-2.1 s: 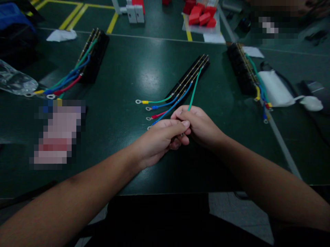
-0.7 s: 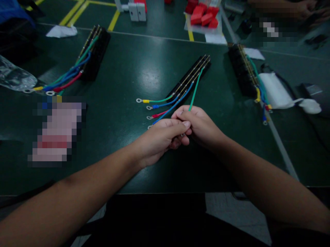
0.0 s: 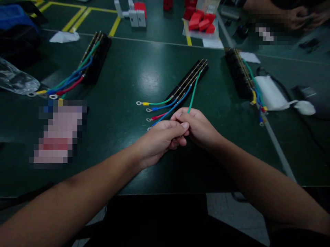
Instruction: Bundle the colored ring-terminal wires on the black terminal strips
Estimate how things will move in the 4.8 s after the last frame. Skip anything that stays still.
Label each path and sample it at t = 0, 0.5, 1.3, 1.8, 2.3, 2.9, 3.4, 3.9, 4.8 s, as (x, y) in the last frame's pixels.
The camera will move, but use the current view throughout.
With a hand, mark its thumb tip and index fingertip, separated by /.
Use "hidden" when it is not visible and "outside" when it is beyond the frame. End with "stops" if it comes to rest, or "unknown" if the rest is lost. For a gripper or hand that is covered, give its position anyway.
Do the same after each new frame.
right hand: (174, 117)/(173, 121) (175, 118)/(173, 121) (175, 114)/(174, 121) (174, 112)/(172, 121) (174, 111)/(172, 121) (174, 111)/(173, 121) (174, 111)/(174, 121) (173, 111)/(173, 121) (177, 107)/(174, 119)

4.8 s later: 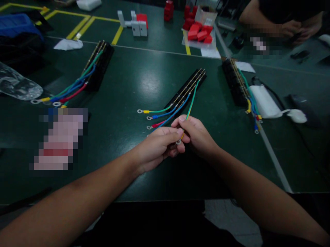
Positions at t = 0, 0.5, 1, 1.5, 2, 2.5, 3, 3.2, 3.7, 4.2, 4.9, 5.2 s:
left hand: (187, 130)/(188, 141) (190, 133)/(183, 143) (193, 140)/(184, 135) (189, 129)/(182, 133) (190, 130)/(184, 132) (186, 122)/(180, 131) (188, 124)/(180, 130) (188, 122)/(179, 132) (189, 126)/(182, 132) (190, 123)/(179, 133) (193, 119)/(178, 133) (192, 121)/(178, 130)
right hand: (176, 116)/(173, 127) (178, 115)/(184, 128) (177, 116)/(183, 132) (174, 116)/(179, 131) (177, 114)/(183, 129) (171, 121)/(178, 133) (172, 118)/(178, 131) (171, 118)/(176, 132) (173, 119)/(176, 130) (172, 118)/(177, 132) (171, 121)/(175, 132) (172, 122)/(175, 130)

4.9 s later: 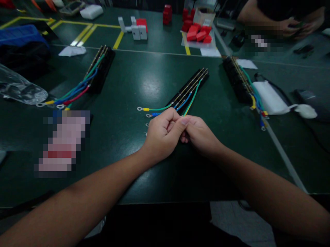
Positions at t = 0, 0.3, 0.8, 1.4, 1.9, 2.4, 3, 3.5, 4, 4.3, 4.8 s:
left hand: (196, 116)/(182, 131) (196, 118)/(181, 128) (191, 118)/(180, 129) (191, 117)/(179, 128) (190, 121)/(180, 130) (189, 131)/(173, 143) (187, 134)/(179, 142) (187, 134)/(184, 140) (187, 134)/(181, 142) stops
right hand: (174, 119)/(178, 131) (175, 120)/(178, 129) (173, 120)/(179, 130) (173, 118)/(178, 130) (177, 117)/(181, 129) (180, 111)/(187, 126) (182, 111)/(189, 126) (185, 112)/(191, 126) (182, 111)/(190, 127) (183, 111)/(189, 126) (182, 107)/(191, 126)

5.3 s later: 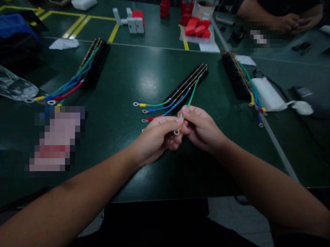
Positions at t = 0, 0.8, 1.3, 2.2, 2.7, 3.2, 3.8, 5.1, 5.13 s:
left hand: (189, 120)/(186, 132) (188, 119)/(186, 130) (196, 126)/(183, 134) (195, 125)/(185, 137) (193, 127)/(189, 137) stops
right hand: (180, 107)/(186, 121) (178, 108)/(185, 120) (176, 111)/(185, 120) (178, 112)/(183, 121) (176, 112)/(180, 120) (175, 113)/(179, 121) stops

